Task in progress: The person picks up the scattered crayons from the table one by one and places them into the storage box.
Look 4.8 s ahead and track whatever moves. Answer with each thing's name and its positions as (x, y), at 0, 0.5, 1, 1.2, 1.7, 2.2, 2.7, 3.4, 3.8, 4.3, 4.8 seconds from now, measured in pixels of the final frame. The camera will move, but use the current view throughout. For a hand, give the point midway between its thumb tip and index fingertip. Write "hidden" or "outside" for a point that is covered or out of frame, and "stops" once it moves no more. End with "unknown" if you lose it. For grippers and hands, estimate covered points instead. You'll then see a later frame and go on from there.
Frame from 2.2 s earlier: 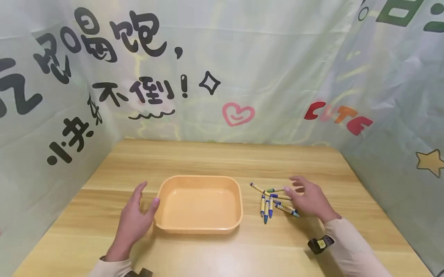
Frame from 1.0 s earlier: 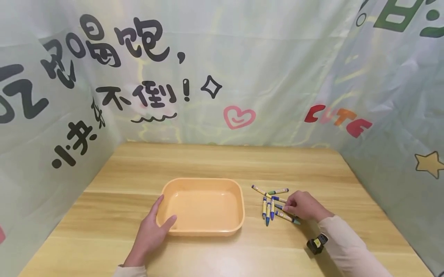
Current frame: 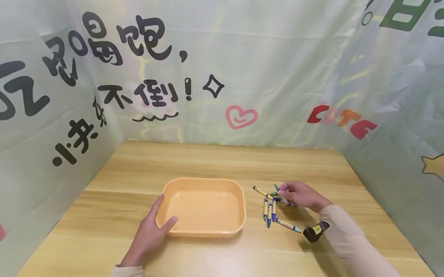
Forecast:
gray crayon: (282, 194) (274, 186) (255, 182) (249, 180) (240, 181) (229, 186) (222, 187) (213, 201) (215, 204) (215, 209) (208, 214)
right hand: (283, 194) (273, 184) (256, 178) (250, 178) (240, 178) (229, 182) (223, 185) (214, 201) (215, 205) (216, 207) (218, 194)

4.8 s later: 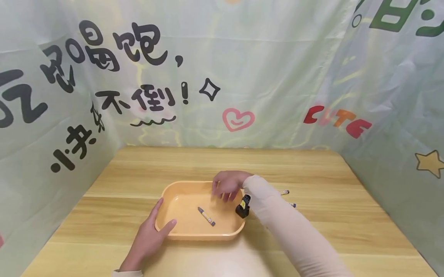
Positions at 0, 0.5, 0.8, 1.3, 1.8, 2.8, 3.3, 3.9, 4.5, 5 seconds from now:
yellow crayon: (261, 194) (261, 194) (261, 194) (261, 194) (260, 193) (262, 186) (262, 181) (258, 178) (251, 179) (245, 180)
right hand: (216, 195) (245, 180) (263, 184) (267, 191) (265, 193) (264, 184) (265, 180) (261, 177) (253, 178) (247, 179)

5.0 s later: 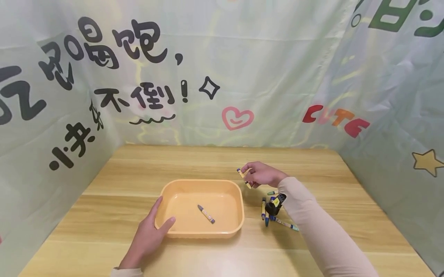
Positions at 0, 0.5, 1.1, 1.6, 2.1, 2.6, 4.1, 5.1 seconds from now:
yellow crayon: (244, 178) (237, 182) (224, 188) (219, 200) (217, 204) stops
right hand: (246, 177) (239, 179) (225, 187) (223, 200) (222, 205) (223, 205) (274, 181) (284, 194)

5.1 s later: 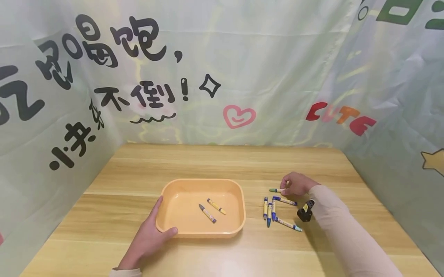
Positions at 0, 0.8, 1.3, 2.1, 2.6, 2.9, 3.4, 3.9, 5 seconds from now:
green crayon: (280, 190) (273, 182) (268, 179) (256, 175) (251, 175) (247, 176) (242, 177) (234, 180) (217, 193)
right hand: (287, 194) (278, 187) (273, 182) (261, 179) (255, 178) (252, 178) (245, 179) (237, 182) (219, 195)

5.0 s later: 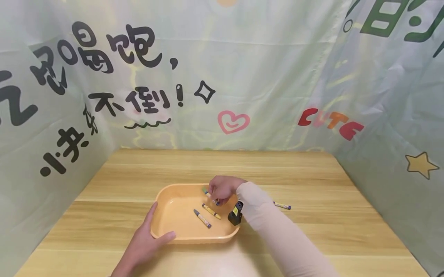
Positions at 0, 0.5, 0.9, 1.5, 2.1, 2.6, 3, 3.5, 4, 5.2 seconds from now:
green crayon: (212, 197) (209, 206) stops
blue crayon: (282, 205) (282, 205) (282, 205) (282, 205) (282, 205) (282, 205) (282, 205) (282, 205) (276, 202) (271, 204)
right hand: (214, 199) (213, 209) (213, 210) (214, 206) (219, 192) (252, 182) (272, 192) (287, 206) (289, 207) (280, 208)

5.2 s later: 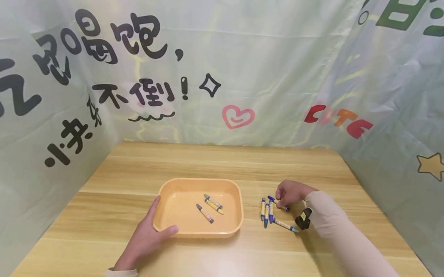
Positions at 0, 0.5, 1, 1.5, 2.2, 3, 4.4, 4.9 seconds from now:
blue crayon: (279, 203) (279, 195) (271, 186) (252, 185) (227, 188) (208, 208) stops
right hand: (284, 205) (282, 198) (272, 185) (253, 183) (227, 188) (210, 208) (239, 180) (269, 190)

